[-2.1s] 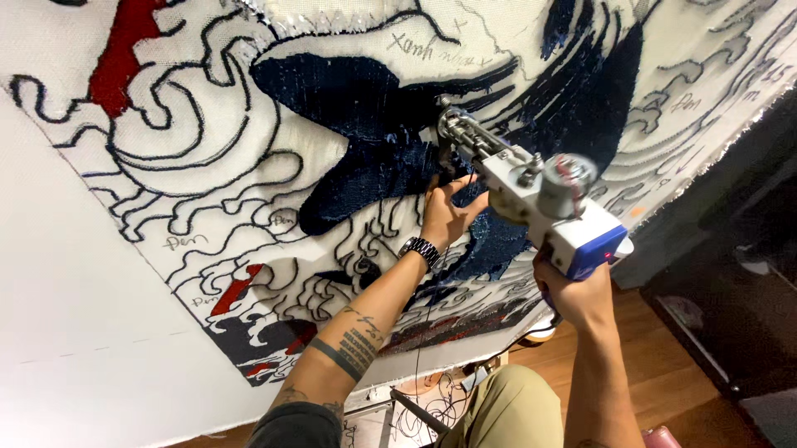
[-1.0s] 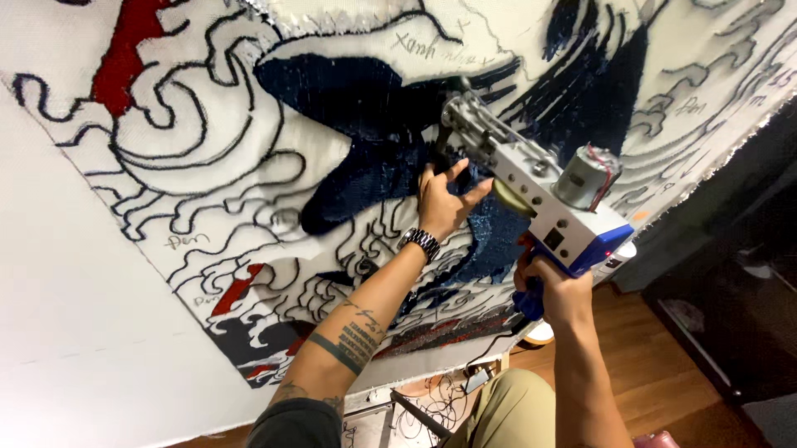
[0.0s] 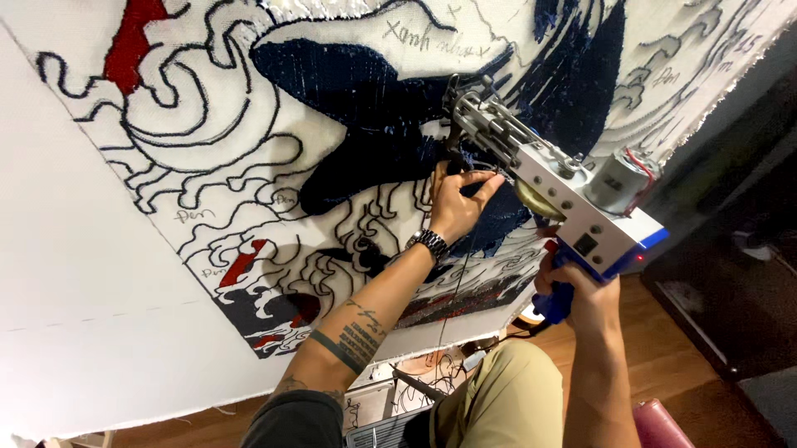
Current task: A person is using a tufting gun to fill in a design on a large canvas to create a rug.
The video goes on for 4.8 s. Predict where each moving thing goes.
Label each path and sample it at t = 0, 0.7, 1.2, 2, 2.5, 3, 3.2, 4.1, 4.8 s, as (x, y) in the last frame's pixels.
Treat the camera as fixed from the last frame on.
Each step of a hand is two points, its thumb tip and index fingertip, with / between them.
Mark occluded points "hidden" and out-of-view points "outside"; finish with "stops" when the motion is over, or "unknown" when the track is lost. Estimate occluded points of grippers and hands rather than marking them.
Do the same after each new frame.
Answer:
white and blue tufting gun: (558, 194) (582, 223) (591, 233) (565, 222) (565, 210) (547, 189) (545, 183) (517, 163) (512, 170)
left hand: (498, 189)/(495, 184) (513, 209)/(507, 206) (517, 214)/(514, 211) (493, 214)/(485, 213) (485, 219)/(479, 218) (490, 204)/(479, 192) (490, 198)/(479, 185) (465, 167)/(448, 155) (461, 166)/(442, 150)
right hand: (545, 271)/(548, 263) (573, 306)/(572, 271) (587, 318)/(580, 290) (559, 311)/(547, 261) (555, 296)/(545, 255) (537, 265)/(536, 235) (532, 260)/(533, 228) (505, 234)/(508, 233) (499, 236)/(497, 228)

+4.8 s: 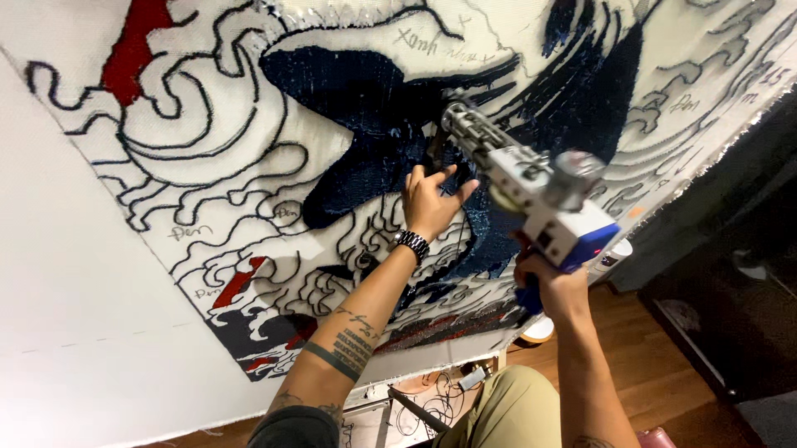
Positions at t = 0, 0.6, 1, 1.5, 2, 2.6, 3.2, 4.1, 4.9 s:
white and blue tufting gun: (529, 193) (533, 190) (538, 182) (563, 200) (598, 235) (610, 247) (578, 205) (531, 183) (541, 183)
left hand: (474, 188)/(453, 170) (485, 188)/(456, 166) (487, 179)/(457, 157) (505, 187)/(496, 180) (529, 216)/(505, 193) (528, 222)/(510, 205) (511, 205)/(501, 200) (478, 183)/(461, 189) (487, 172)/(467, 180)
right hand: (518, 262)/(516, 254) (522, 259)/(519, 251) (526, 254)/(523, 242) (550, 276)/(557, 275) (588, 320)/(580, 282) (601, 334)/(591, 290) (577, 285)/(573, 261) (534, 253)/(555, 223) (527, 251)/(528, 237)

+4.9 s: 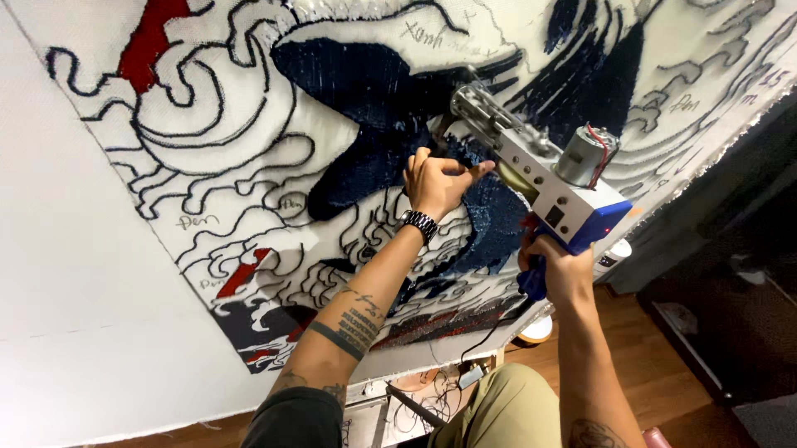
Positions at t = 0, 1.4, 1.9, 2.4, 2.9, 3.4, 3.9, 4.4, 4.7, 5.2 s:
white and blue tufting gun: (542, 180) (577, 213) (571, 201) (556, 186) (547, 183) (545, 179) (555, 184) (600, 210) (584, 205) (562, 186)
left hand: (488, 169)/(469, 177) (510, 208)/(502, 205) (503, 206)/(493, 204) (503, 191)/(490, 182) (494, 183)/(469, 165) (497, 176)/(467, 153) (497, 172)/(487, 165) (527, 191)/(523, 187) (514, 197)/(507, 194) (505, 187)/(496, 182)
right hand: (526, 246)/(528, 232) (572, 288)/(573, 273) (570, 274)/(569, 260) (558, 258)/(557, 254) (534, 247)/(531, 232) (532, 240)/(531, 226) (535, 247)/(539, 243) (598, 294)/(587, 252) (577, 281)/(577, 263) (557, 254)/(557, 244)

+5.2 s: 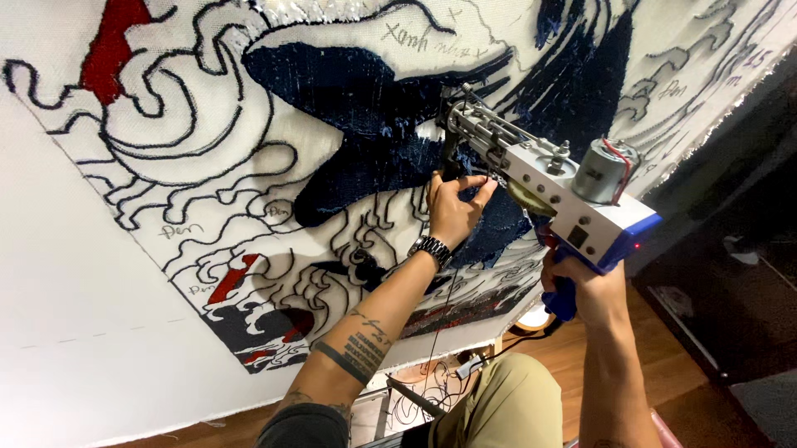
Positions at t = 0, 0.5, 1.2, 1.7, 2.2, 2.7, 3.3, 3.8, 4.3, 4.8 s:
white and blue tufting gun: (552, 189) (511, 190) (525, 179) (531, 173) (538, 171) (570, 204) (580, 210) (561, 190) (554, 179) (539, 173)
left hand: (494, 188)/(485, 183) (475, 180)/(467, 166) (476, 173)/(455, 155) (487, 172)/(455, 147) (491, 166)/(464, 144) (505, 189)/(500, 184) (503, 203)/(500, 201) (494, 191)/(489, 188) (495, 184)/(489, 180) (485, 169)/(472, 155)
right hand: (546, 263)/(545, 252) (540, 267)/(549, 238) (516, 249)/(518, 259) (523, 244)/(521, 236) (527, 240)/(524, 228) (559, 282)/(559, 284) (577, 292)/(573, 264) (559, 262)/(558, 242) (549, 250)/(549, 251) (526, 241)/(526, 231)

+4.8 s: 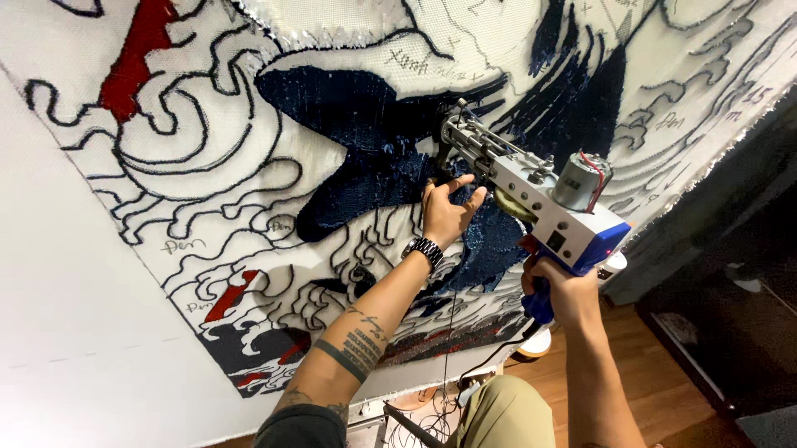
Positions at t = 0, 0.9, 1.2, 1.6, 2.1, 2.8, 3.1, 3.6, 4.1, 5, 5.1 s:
white and blue tufting gun: (538, 199) (535, 193) (542, 209) (593, 245) (569, 227) (548, 207) (519, 211) (570, 220) (577, 239) (557, 228) (558, 227)
left hand: (484, 195)/(472, 180) (487, 186)/(465, 167) (486, 193)/(480, 185) (524, 210)/(520, 208) (501, 218)/(497, 216) (493, 203)/(486, 200) (487, 201)/(480, 193) (442, 170)/(442, 165) (434, 168)/(444, 136) stops
right hand: (526, 266)/(526, 256) (523, 263)/(525, 256) (525, 275)/(529, 273) (577, 319)/(590, 311) (563, 306)/(563, 288) (543, 278)/(548, 274) (531, 286)/(541, 272) (563, 294)/(565, 300) (574, 314)/(570, 286) (558, 302)/(552, 275) (559, 303)/(551, 275)

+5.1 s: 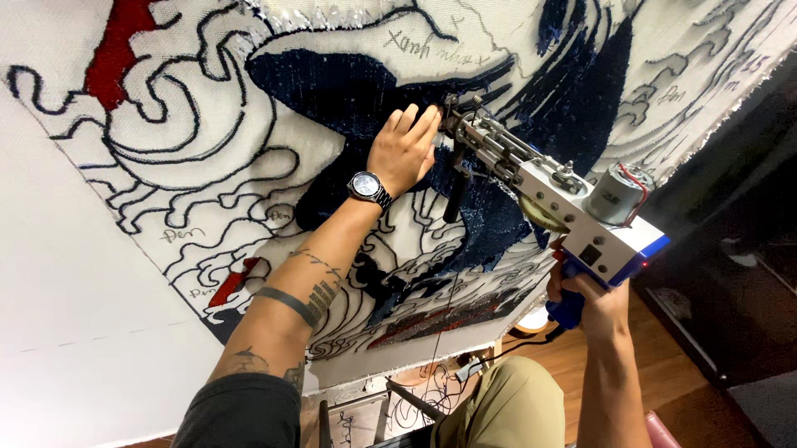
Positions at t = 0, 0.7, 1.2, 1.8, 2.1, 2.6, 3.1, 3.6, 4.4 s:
white and blue tufting gun: (560, 207) (544, 199) (520, 199) (520, 188) (520, 184) (523, 178) (545, 192) (593, 227) (578, 212)
left hand: (431, 146)/(439, 114) (431, 160)/(435, 122) (443, 183)/(433, 167) (433, 160)/(422, 176) (431, 157)/(418, 175) (434, 148)/(420, 162) (481, 198)/(459, 181) (503, 213)/(499, 208) (487, 222)/(486, 223)
right hand: (559, 283)/(552, 255) (542, 277)/(540, 281) (497, 260)/(499, 256) (506, 253)/(504, 256) (508, 256)/(502, 243) (516, 246)/(509, 233) (530, 266)/(525, 240) (577, 311)/(566, 270) (570, 293)/(561, 254)

